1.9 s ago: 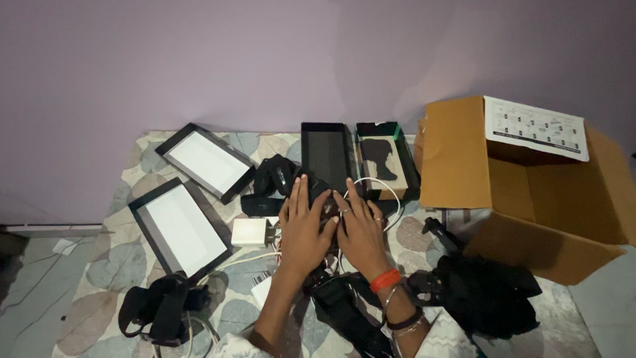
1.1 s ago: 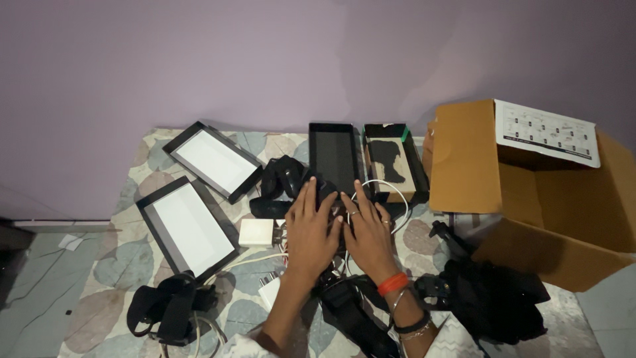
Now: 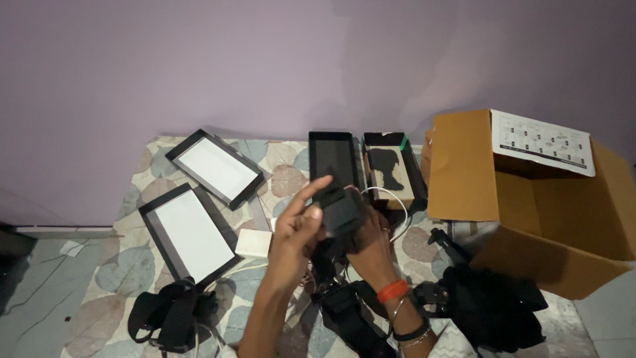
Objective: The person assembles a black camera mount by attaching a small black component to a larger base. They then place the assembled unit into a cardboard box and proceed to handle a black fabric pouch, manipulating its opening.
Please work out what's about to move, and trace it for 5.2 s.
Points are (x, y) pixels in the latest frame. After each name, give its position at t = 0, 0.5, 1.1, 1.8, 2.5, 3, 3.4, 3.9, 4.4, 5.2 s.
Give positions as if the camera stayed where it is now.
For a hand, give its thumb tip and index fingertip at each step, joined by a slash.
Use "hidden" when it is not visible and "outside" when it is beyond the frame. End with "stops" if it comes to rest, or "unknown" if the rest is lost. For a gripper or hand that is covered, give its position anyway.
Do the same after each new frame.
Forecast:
black head strap with phone mount: (338, 214) (319, 211) (302, 229) (298, 213) (296, 215) (304, 211) (314, 210) (314, 209) (316, 214) (313, 216)
open brown cardboard box: (532, 201) (532, 201) (532, 201) (532, 201) (535, 200) (539, 192) (525, 178) (527, 182) (526, 189) (539, 192)
left hand: (321, 212)/(328, 185) (314, 215)/(301, 183) (273, 205)/(293, 204) (287, 201)/(256, 189) (301, 214)/(254, 198) (311, 213)/(287, 192) (331, 214)/(304, 191) (331, 216)/(318, 200) (322, 209)/(301, 194) (515, 211)/(518, 208)
right hand: (338, 236)/(351, 196) (336, 239)/(335, 213) (347, 228)/(346, 219) (363, 221)/(364, 214) (478, 207)/(503, 191) (493, 222)/(499, 199) (473, 212)/(482, 197) (487, 219)/(501, 195) (499, 233)/(514, 223) (525, 220)/(529, 229)

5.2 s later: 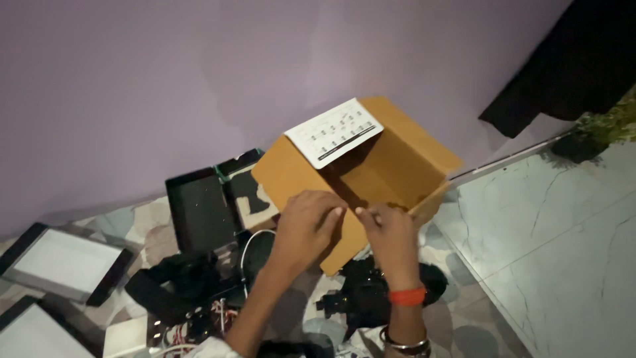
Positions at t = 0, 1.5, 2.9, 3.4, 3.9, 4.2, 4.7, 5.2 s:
open brown cardboard box: (358, 181) (388, 181) (408, 163) (377, 169) (362, 162) (356, 159) (348, 161) (339, 169)
left hand: (335, 208)/(339, 203) (350, 127)/(351, 108) (341, 150)/(346, 113) (313, 169)/(300, 129) (319, 167)/(301, 151) (337, 191)/(312, 152) (339, 271)/(347, 249) outside/(272, 316)
right hand: (358, 209)/(368, 214) (415, 262)/(402, 241) (425, 220)/(433, 205) (362, 210)/(375, 203) (342, 211)/(344, 195) (338, 217)/(345, 210) (341, 210)/(346, 202) (338, 216)/(344, 209)

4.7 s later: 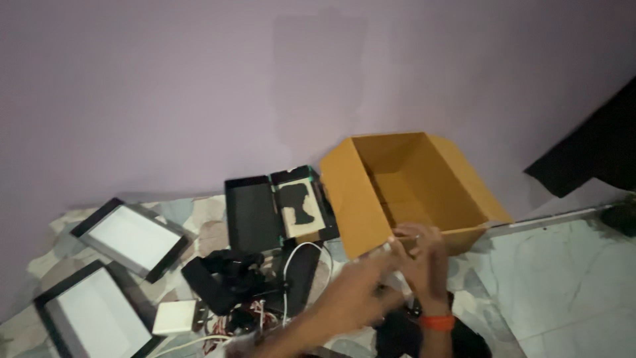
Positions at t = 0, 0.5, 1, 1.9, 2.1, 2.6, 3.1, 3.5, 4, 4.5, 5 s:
black head strap with phone mount: (227, 278) (227, 278) (226, 283) (235, 284) (236, 271) (238, 286) (249, 268) (231, 300) (233, 302) (232, 300) (237, 295)
open brown cardboard box: (407, 194) (374, 207) (274, 260) stops
left hand: (395, 296)/(399, 276) outside/(329, 327) (219, 327)/(222, 280) (187, 289)/(193, 271) (179, 288)/(173, 261) (196, 312)/(203, 268) (211, 305)/(185, 268) (205, 311)/(203, 270) (205, 304)/(216, 282) (205, 296)/(216, 282) (206, 293)/(217, 288)
right hand: (392, 239)/(398, 231) (390, 244)/(395, 237) (339, 259)/(336, 246) (237, 312)/(246, 296) (267, 273)/(266, 266) (232, 294)/(231, 279) (220, 306)/(227, 271) (184, 348)/(191, 303) (206, 330)/(199, 312) (209, 323)/(204, 303) (221, 320)/(211, 316)

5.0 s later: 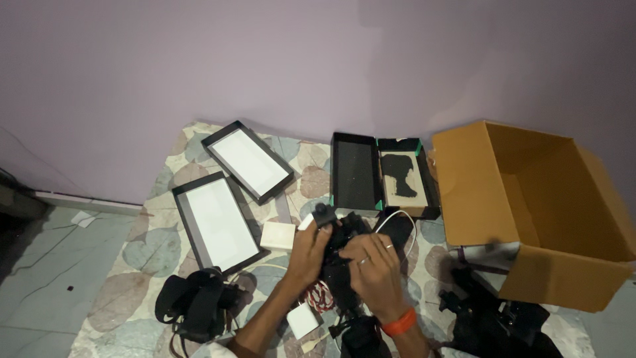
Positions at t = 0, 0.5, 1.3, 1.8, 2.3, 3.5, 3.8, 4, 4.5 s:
black head strap with phone mount: (338, 239) (339, 241) (340, 245) (320, 246) (300, 226) (300, 240) (307, 248) (307, 243) (318, 246)
left hand: (328, 228)/(332, 227) (312, 205)/(321, 224) (297, 208)/(321, 213) (294, 203)/(312, 213) (254, 188)/(287, 187) (271, 191)/(291, 200) (285, 200)/(303, 213) (286, 203)/(305, 208) (325, 224)/(308, 188)
right hand: (349, 255)/(345, 250) (351, 262)/(356, 270) (355, 269)/(361, 238) (332, 267)/(348, 219) (362, 258)/(362, 229) (350, 261)/(344, 254) (337, 249)/(346, 217) (323, 248)/(324, 223) (331, 238)/(333, 230)

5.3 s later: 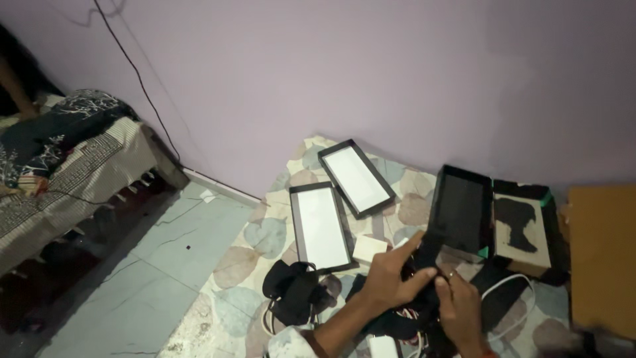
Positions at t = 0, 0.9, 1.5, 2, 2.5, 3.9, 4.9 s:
black head strap with phone mount: (419, 283) (412, 280) (414, 285) (421, 277) (433, 292) stops
left hand: (432, 272)/(419, 227) (421, 262)/(412, 227) (419, 253)/(412, 224) (413, 231)/(423, 224) (426, 250)/(435, 244) (423, 258)/(412, 235) (423, 274)/(420, 248)
right hand: (441, 275)/(438, 269) (431, 277)/(432, 278) (434, 275)/(435, 276) (443, 289)/(444, 268) (472, 290)/(445, 261) (449, 291)/(445, 279) (443, 278)/(450, 274)

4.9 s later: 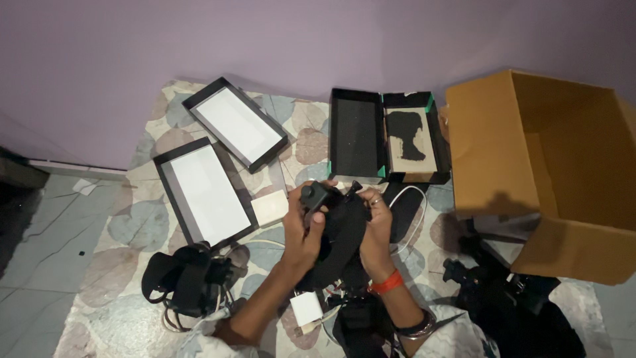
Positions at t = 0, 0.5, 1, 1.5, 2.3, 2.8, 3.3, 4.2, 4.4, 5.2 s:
black head strap with phone mount: (338, 227) (330, 221) (332, 215) (338, 217) (345, 194) (345, 189) (343, 203) (317, 185) (320, 184) (324, 189)
left hand: (326, 211)/(318, 184) (329, 197)/(323, 174) (333, 197)/(321, 182) (327, 207)/(326, 184) (321, 198)/(318, 185) (317, 200)/(316, 189) (334, 227)/(327, 204) (307, 208)/(304, 184) (306, 208)/(299, 185) (305, 199)/(310, 184)
right hand: (349, 205)/(355, 199) (378, 194)/(368, 188) (340, 222)/(353, 176) (363, 201)/(369, 178) (338, 221)/(356, 187) (347, 215)/(353, 199) (372, 215)/(367, 189) (323, 234)/(338, 201) (320, 234)/(346, 197) (343, 221)/(343, 195)

